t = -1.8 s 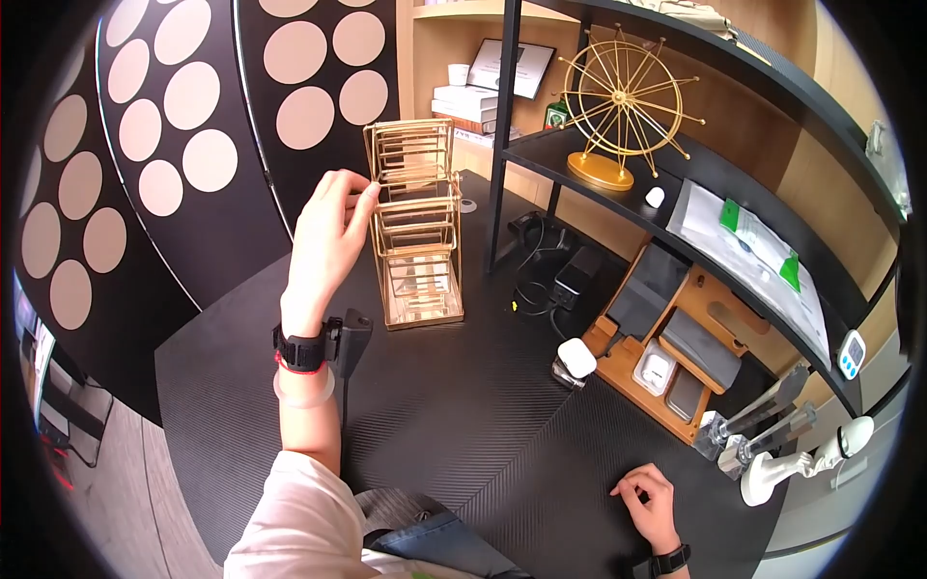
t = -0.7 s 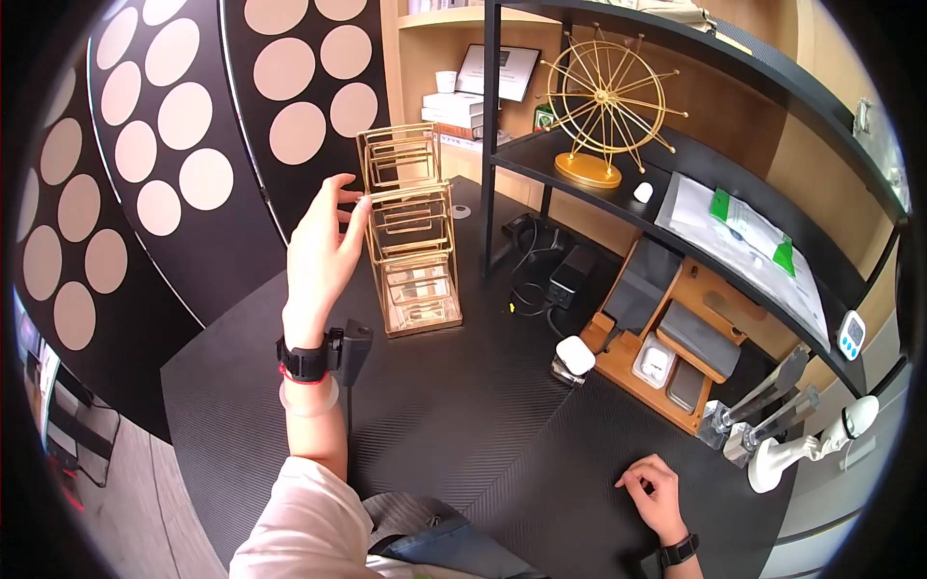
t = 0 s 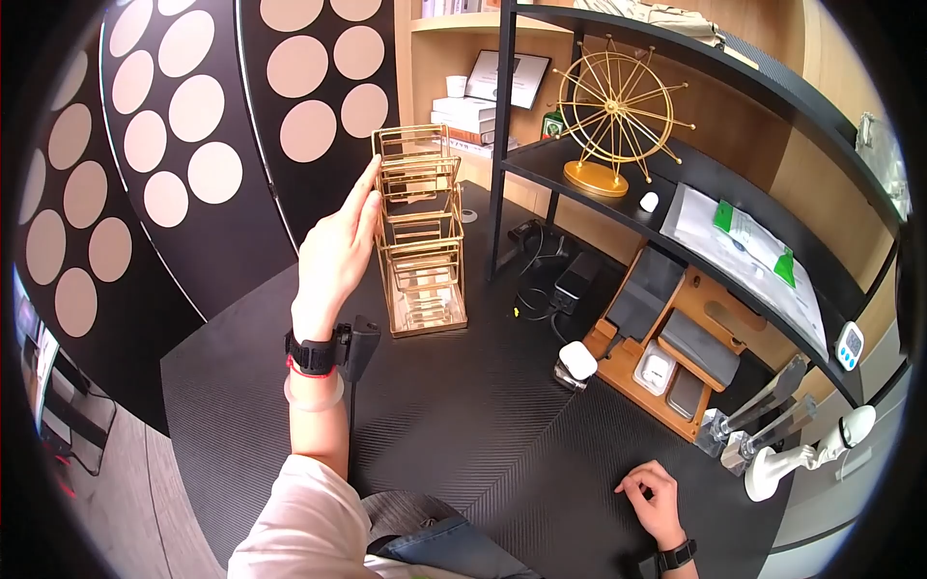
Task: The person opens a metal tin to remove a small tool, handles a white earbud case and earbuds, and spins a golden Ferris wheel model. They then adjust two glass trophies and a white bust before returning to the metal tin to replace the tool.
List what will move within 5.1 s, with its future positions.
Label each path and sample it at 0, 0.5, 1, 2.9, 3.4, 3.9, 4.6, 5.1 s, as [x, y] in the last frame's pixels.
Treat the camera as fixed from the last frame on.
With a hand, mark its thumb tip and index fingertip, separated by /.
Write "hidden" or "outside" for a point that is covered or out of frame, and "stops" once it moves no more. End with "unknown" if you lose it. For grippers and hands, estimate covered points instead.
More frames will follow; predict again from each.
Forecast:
left hand: [374, 199]/[372, 160] [383, 199]/[377, 190] [391, 229]/[372, 222] [402, 206]/[386, 209] [407, 235]/[404, 173] [399, 211]/[385, 144] [401, 217]/[385, 159] [399, 219]/[389, 204]

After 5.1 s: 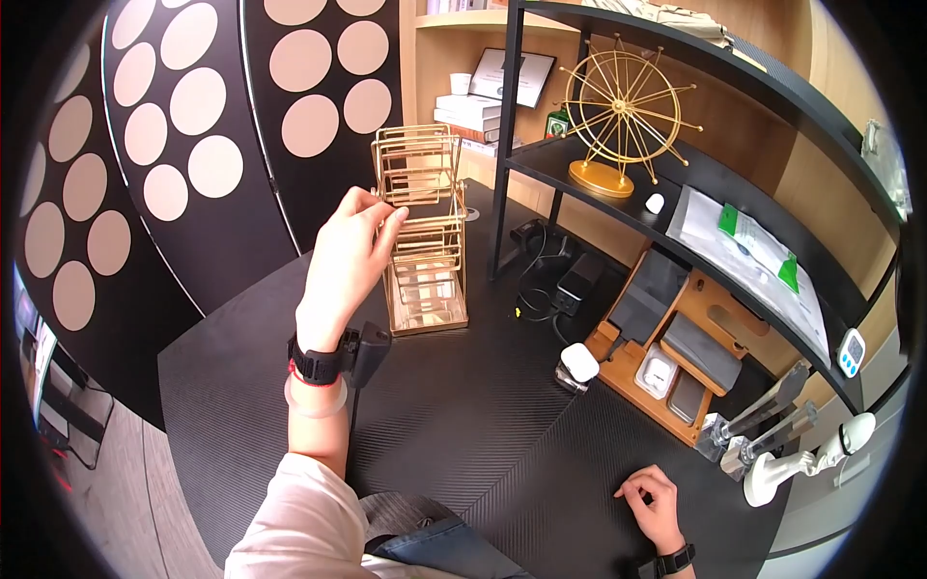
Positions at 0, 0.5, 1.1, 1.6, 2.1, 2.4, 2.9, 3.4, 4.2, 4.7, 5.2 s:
left hand: [401, 216]/[392, 200] [399, 210]/[396, 186] [400, 216]/[393, 182] [409, 215]/[384, 155] [408, 207]/[387, 155] [405, 212]/[394, 179] [400, 208]/[377, 147] [398, 209]/[381, 179] [406, 208]/[384, 162] [407, 218]/[386, 209] [392, 205]/[384, 166]

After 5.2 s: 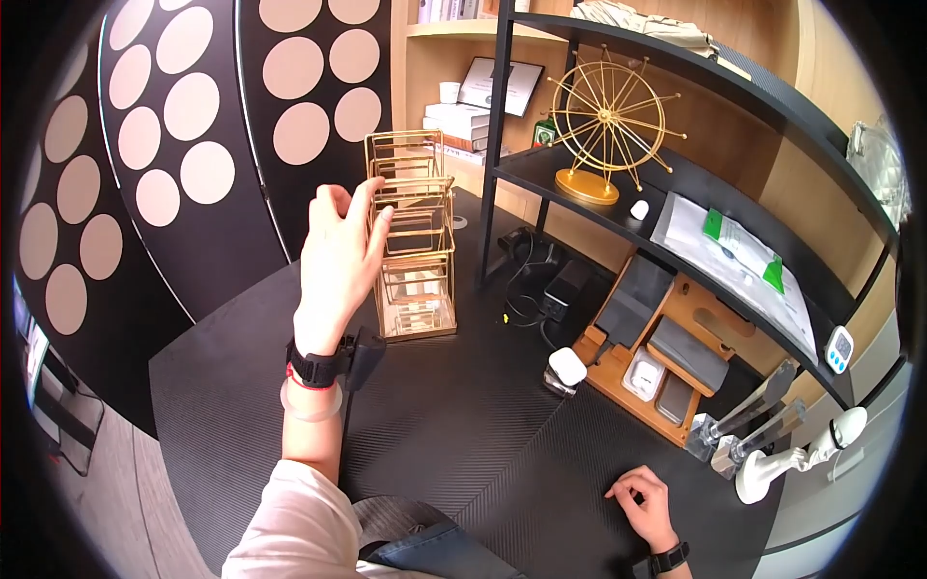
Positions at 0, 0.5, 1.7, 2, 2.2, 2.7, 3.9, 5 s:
left hand: [383, 213]/[376, 175] [390, 214]/[375, 176] [383, 204]/[368, 172] [385, 210]/[365, 158] [384, 210]/[375, 175] [386, 210]/[371, 164] [384, 210]/[372, 208] [319, 193]/[311, 178]

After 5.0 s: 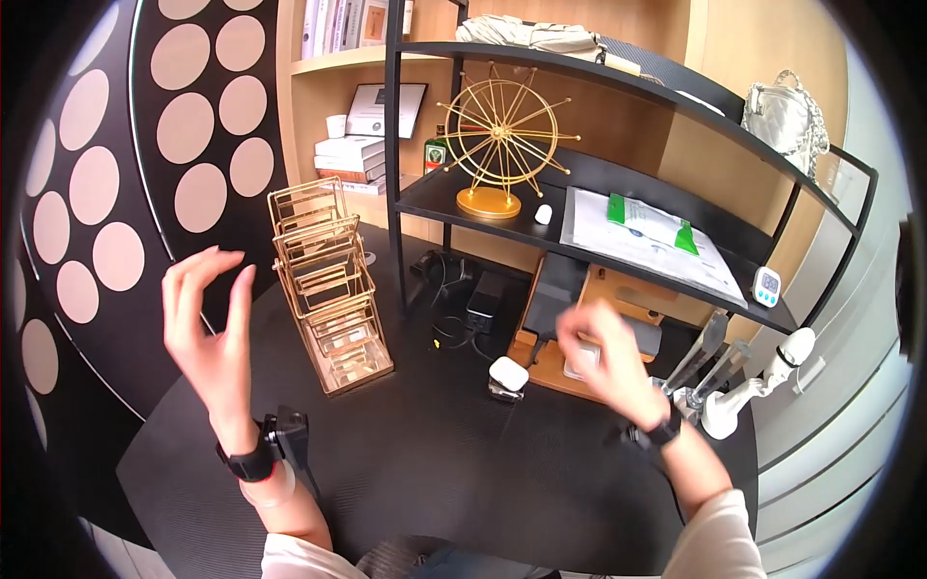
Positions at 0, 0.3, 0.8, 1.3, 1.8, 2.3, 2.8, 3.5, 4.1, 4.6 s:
golden spoked Ferris wheel model: [498, 140] [498, 140] [489, 140] [573, 348] [601, 431] [595, 432] [586, 432] [591, 426] [590, 425] [586, 419]
left hand: [242, 276]/[231, 262] [179, 314]/[162, 312] [138, 337]/[120, 321] [283, 353]/[266, 313] [568, 421]/[576, 370] [564, 434]/[567, 368] [548, 449]/[555, 400] [551, 448]/[561, 403] [552, 462]/[563, 416] [543, 453]/[549, 428]
right hand: [564, 344]/[567, 329] [540, 160]/[600, 143] [528, 145]/[538, 143] [633, 364]/[641, 347] [628, 442]/[637, 418] [611, 466]/[620, 424] [609, 468]/[616, 431] [621, 461]/[627, 427] [607, 470]/[616, 430] [601, 469]/[606, 454]

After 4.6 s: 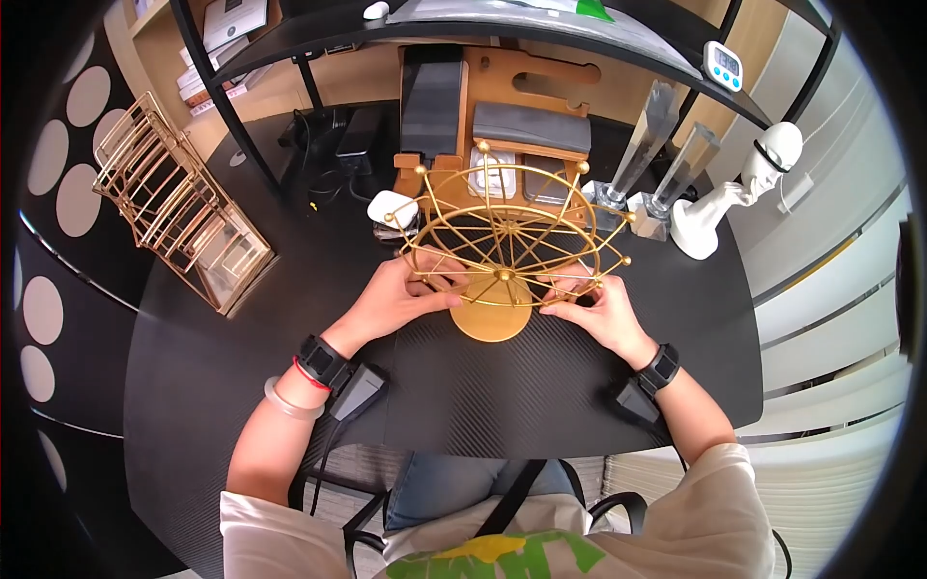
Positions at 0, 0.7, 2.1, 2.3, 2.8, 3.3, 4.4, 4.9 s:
golden spoked Ferris wheel model: [503, 246] [504, 240] [510, 227] [510, 227] [512, 227] [516, 234] [518, 230] [517, 247]
left hand: [457, 303]/[459, 268] [427, 258]/[450, 264] [442, 252]/[424, 290] [443, 252]/[427, 291] [440, 254]/[428, 291] [444, 258]/[433, 290] [445, 274]/[476, 255] [451, 266]/[475, 253]
right hand: [544, 312]/[547, 291] [564, 288]/[548, 292] [565, 274]/[563, 298] [568, 273]/[565, 297] [570, 268]/[561, 294] [565, 274]/[558, 289] [562, 284]/[530, 283] [557, 284]/[530, 280]

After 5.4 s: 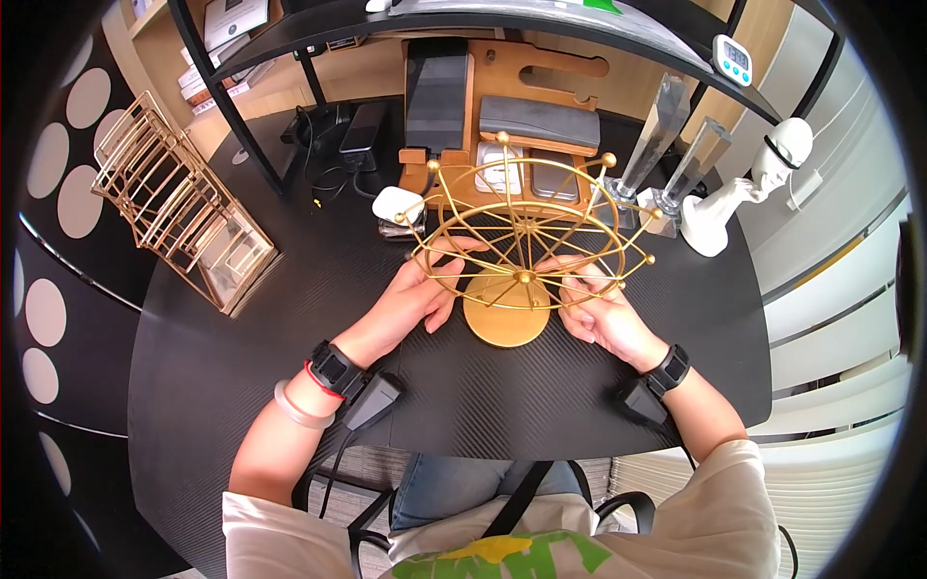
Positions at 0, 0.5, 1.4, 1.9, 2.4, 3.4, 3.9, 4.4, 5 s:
golden spoked Ferris wheel model: [521, 250] [517, 246] [521, 237] [518, 239] [513, 225] [527, 205] [532, 224] [532, 239] [539, 252]
left hand: [462, 263]/[481, 247] [434, 238]/[474, 251] [418, 233]/[464, 252] [414, 226]/[457, 254] [441, 258]/[448, 223] [466, 278]/[477, 234] [480, 314]/[492, 246] [484, 318]/[496, 260] [482, 325]/[503, 277]
right hand: [566, 282]/[539, 271] [570, 269]/[542, 260] [616, 235]/[561, 265] [606, 244]/[560, 270] [605, 250]/[556, 263] [589, 271]/[560, 248] [559, 309]/[539, 286] [568, 287]/[555, 247] [574, 273]/[562, 236]

